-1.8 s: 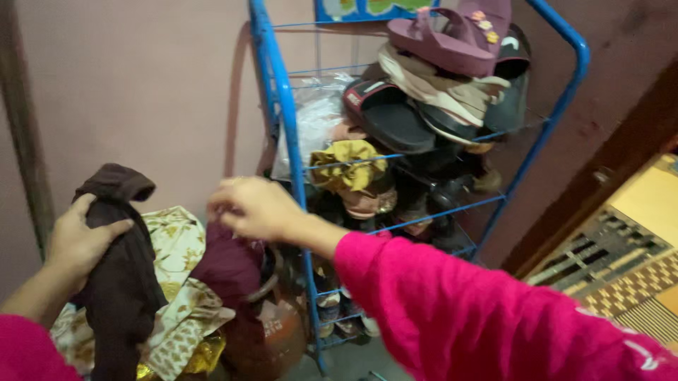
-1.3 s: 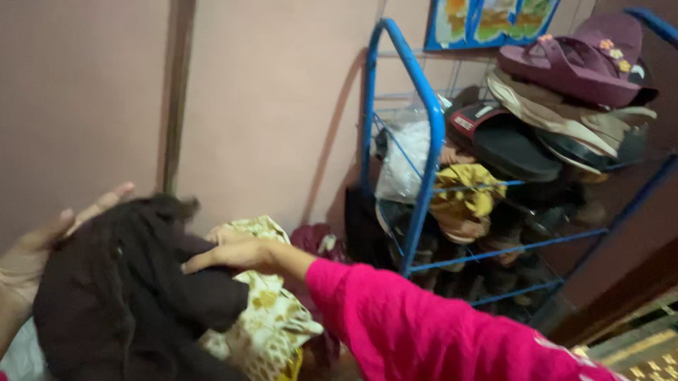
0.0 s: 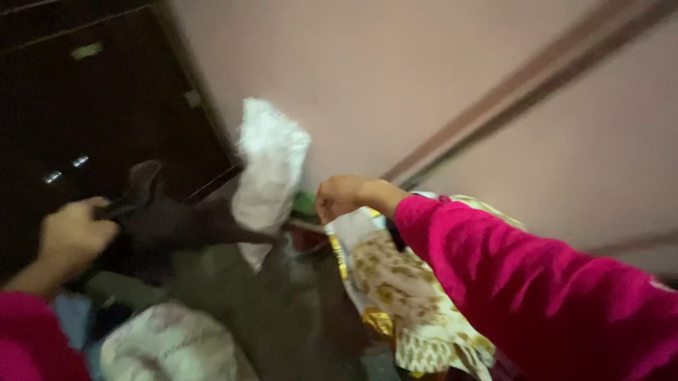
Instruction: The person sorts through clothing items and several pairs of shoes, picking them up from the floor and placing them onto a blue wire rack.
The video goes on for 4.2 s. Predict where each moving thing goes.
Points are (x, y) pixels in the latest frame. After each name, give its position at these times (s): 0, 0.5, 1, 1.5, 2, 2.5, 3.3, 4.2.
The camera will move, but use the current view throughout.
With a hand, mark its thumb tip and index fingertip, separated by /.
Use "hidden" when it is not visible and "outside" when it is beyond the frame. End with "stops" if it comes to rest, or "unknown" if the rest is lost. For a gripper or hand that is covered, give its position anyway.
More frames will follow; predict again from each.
dark brown cloth: (169, 228) outside (128, 305) (165, 310) stops
left hand: (112, 225)/(110, 206) outside outside (104, 249)/(112, 253) (343, 271)/(349, 266) (571, 375)/(561, 373) outside outside
right hand: (332, 219)/(327, 219) (134, 275)/(137, 279) (108, 284)/(117, 285) (164, 250)/(157, 246) (327, 289)/(339, 274) outside outside outside

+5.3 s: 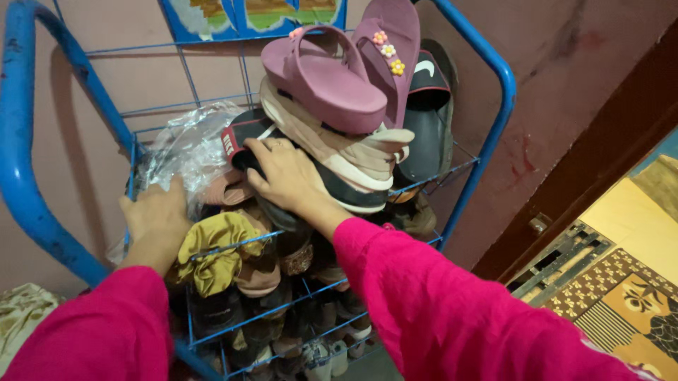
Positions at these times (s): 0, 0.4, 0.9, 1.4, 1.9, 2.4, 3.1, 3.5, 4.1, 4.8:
clear plastic bag: (191, 153) (182, 147) outside hidden hidden hidden hidden hidden hidden hidden
beige sneaker: (334, 153) (334, 153) (334, 153) (334, 153) (334, 153) (334, 153) (334, 153) (334, 153) (347, 165) (335, 174)
pair of purple flip-flops: (347, 76) (347, 76) (347, 76) (347, 76) (347, 76) (347, 76) (347, 76) (347, 76) (352, 62) (340, 68)
left hand: (190, 216)/(177, 181) (168, 187)/(174, 160) (66, 34)/outside unknown
right hand: (250, 172)/(248, 139) (245, 180)/(242, 145) (239, 177)/(228, 140) outside unknown

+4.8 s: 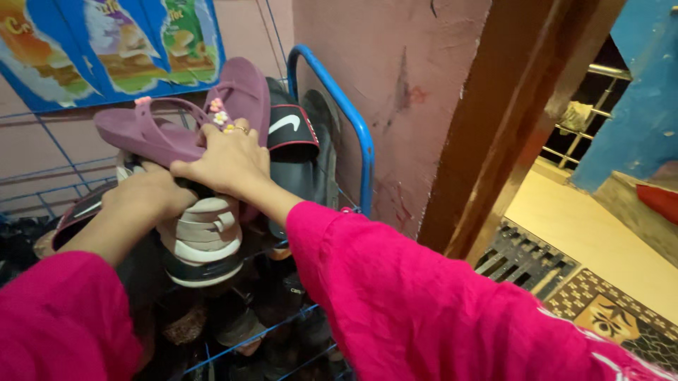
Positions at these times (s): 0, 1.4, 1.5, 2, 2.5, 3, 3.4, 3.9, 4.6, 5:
beige sneaker: (196, 228) outside hidden hidden outside stops
pair of purple flip-flops: (191, 125) outside outside outside outside outside stops
black Nike slide: (289, 153) (289, 153) (289, 153) (289, 153) (289, 153) (289, 153) (289, 153) (285, 159) (273, 156) (272, 160)

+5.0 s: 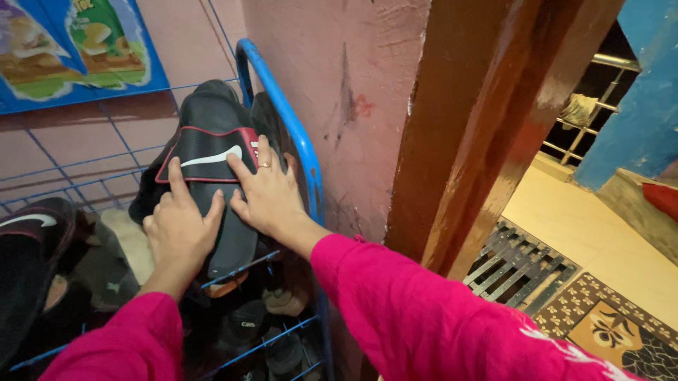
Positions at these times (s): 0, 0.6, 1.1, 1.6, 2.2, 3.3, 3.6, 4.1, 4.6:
black Nike slide: (30, 259) (29, 273) (10, 309) (16, 300) outside outside outside stops
black Nike slide: (220, 185) (54, 158) (73, 236) (71, 247) outside outside outside stops
left hand: (223, 196)/(170, 159) outside (21, 211)/(4, 216) (10, 254)/(13, 251) outside outside outside outside (225, 222)/(202, 187)
right hand: (235, 193)/(231, 152) (127, 115)/(101, 79) (122, 209)/(78, 183) (143, 229)/(92, 189) outside outside outside outside (246, 227)/(227, 196)

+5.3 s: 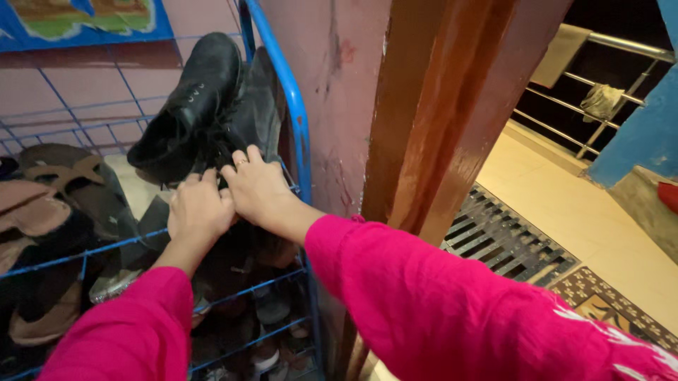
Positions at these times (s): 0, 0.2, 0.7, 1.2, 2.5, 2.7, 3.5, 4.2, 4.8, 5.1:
black lace-up shoe: (189, 108) (189, 108) (189, 108) (203, 105) hidden hidden outside outside stops
black lace-up shoe: (252, 116) (251, 113) (261, 113) (259, 118) outside outside outside outside stops
heeled sandal with tan sole: (203, 203) (203, 203) (203, 203) (203, 203) (203, 203) (203, 203) hidden hidden hidden (180, 170)
left hand: (223, 187)/(211, 171) (221, 193)/(214, 180) (244, 194)/(220, 166) (186, 181)/(167, 148) outside outside outside outside (51, 226)/(36, 189) (140, 182)/(111, 158)
right hand: (227, 189)/(231, 174) (227, 193)/(231, 177) (238, 203)/(230, 180) (246, 206)/(241, 192) unknown

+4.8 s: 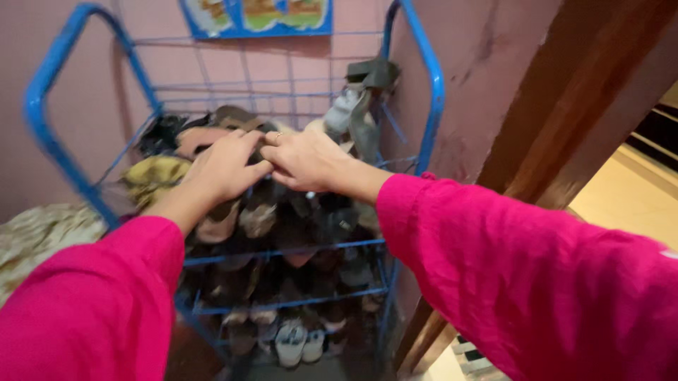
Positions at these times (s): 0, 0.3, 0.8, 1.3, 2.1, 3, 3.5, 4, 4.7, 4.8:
black block-heel shoe with beige sole: hidden (292, 141) (298, 137) (301, 139) (299, 141) (212, 14) outside outside hidden hidden
heeled sandal with tan sole: hidden (321, 147) (329, 142) (332, 140) (333, 138) (317, 80) outside outside outside outside
left hand: (267, 167)/(259, 143) (300, 150)/(282, 132) (317, 144)/(290, 145) (305, 144)/(283, 145) (296, 151)/(279, 161) (237, 77)/(221, 81) outside outside outside outside
right hand: (274, 174)/(277, 160) (322, 154)/(329, 143) (320, 152)/(319, 151) (312, 156)/(313, 155) (320, 180)/(317, 150) (299, 107)/(291, 64) outside outside outside outside

